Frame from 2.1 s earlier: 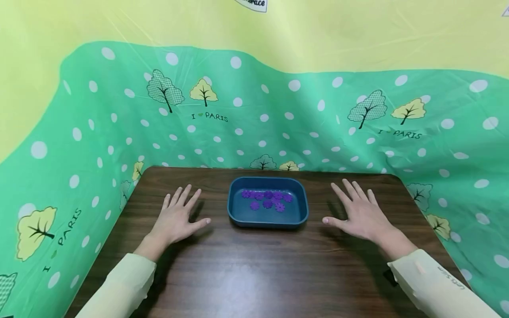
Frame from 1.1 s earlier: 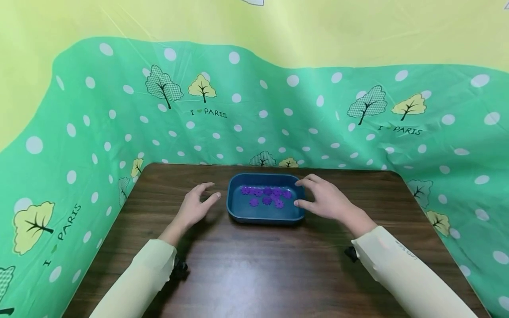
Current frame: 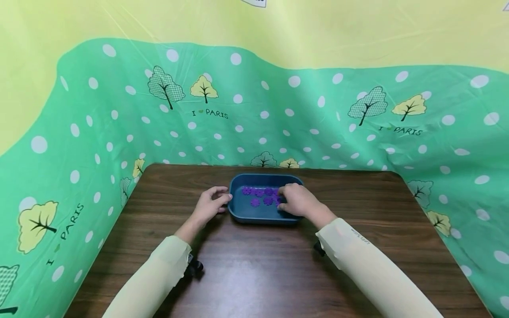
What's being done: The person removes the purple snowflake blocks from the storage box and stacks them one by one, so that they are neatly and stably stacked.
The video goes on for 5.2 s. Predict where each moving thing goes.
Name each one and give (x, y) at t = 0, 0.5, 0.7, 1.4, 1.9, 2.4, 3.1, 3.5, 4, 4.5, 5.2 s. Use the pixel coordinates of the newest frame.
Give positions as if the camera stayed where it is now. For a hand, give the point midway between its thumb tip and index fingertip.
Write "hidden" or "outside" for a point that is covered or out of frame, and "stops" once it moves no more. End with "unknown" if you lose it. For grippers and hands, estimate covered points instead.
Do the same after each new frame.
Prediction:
purple snowflake block: (279, 204) (278, 204) (279, 204) (278, 204) (278, 205) (282, 196) (297, 188) (311, 191) (318, 197) (319, 200) (319, 201)
right hand: (285, 202) (286, 210) (286, 209) (285, 207) (285, 206) (287, 197) (304, 189) (319, 192) (326, 197) (328, 202) (327, 203)

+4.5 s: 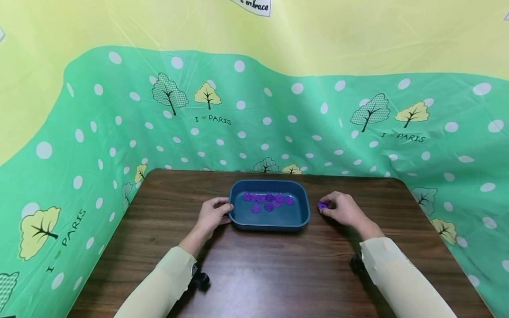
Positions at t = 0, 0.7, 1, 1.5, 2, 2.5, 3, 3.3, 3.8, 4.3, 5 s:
right hand: (331, 208) (330, 209) (331, 209) (331, 209) (330, 201) (319, 191) (301, 191) (293, 193) (290, 197) (291, 199) (296, 204)

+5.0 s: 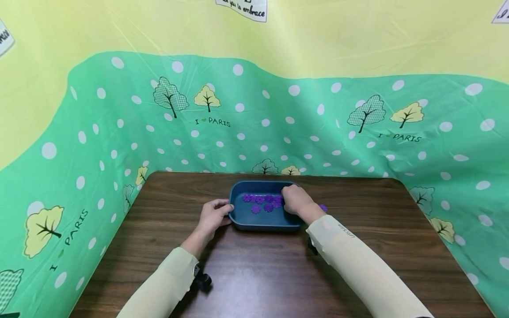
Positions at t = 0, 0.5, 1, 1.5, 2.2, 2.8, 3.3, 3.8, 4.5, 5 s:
purple snowflake block: hidden hidden (282, 201) (282, 199) (287, 198) (298, 193) (309, 195) (319, 202) (322, 205) (321, 207)
right hand: (294, 204) (293, 203) (291, 204) (287, 201) (292, 199) (304, 195) (315, 197) (326, 202) (330, 207) (328, 208)

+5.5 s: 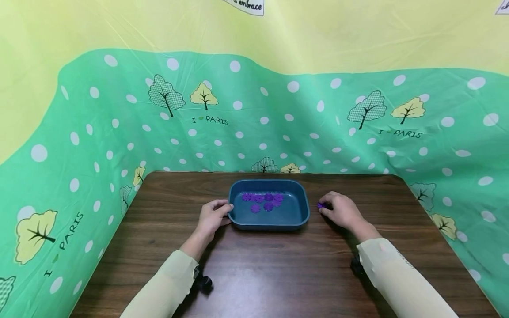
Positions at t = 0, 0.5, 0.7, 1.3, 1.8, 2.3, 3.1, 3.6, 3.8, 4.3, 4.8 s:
right hand: (329, 207) (329, 206) (329, 206) (328, 201) (320, 189) (302, 187) (286, 196) (285, 200) stops

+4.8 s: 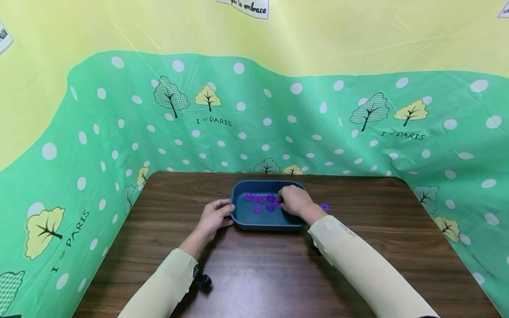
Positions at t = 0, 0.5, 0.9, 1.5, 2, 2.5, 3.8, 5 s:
purple snowflake block: (280, 199) (280, 198) (278, 199) (279, 199) (288, 196) (308, 193) (324, 206) (324, 207)
right hand: (287, 204) (285, 203) (284, 199) (285, 200) (295, 198) (315, 194) (334, 207) (334, 208)

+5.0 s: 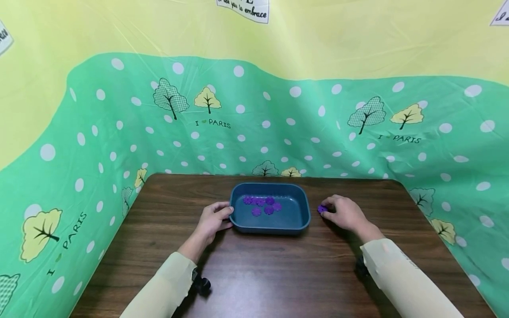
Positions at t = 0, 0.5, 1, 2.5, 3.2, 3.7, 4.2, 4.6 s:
right hand: (332, 210) (330, 200) (311, 193) (282, 207) (283, 209) (282, 209) (282, 209) (284, 204)

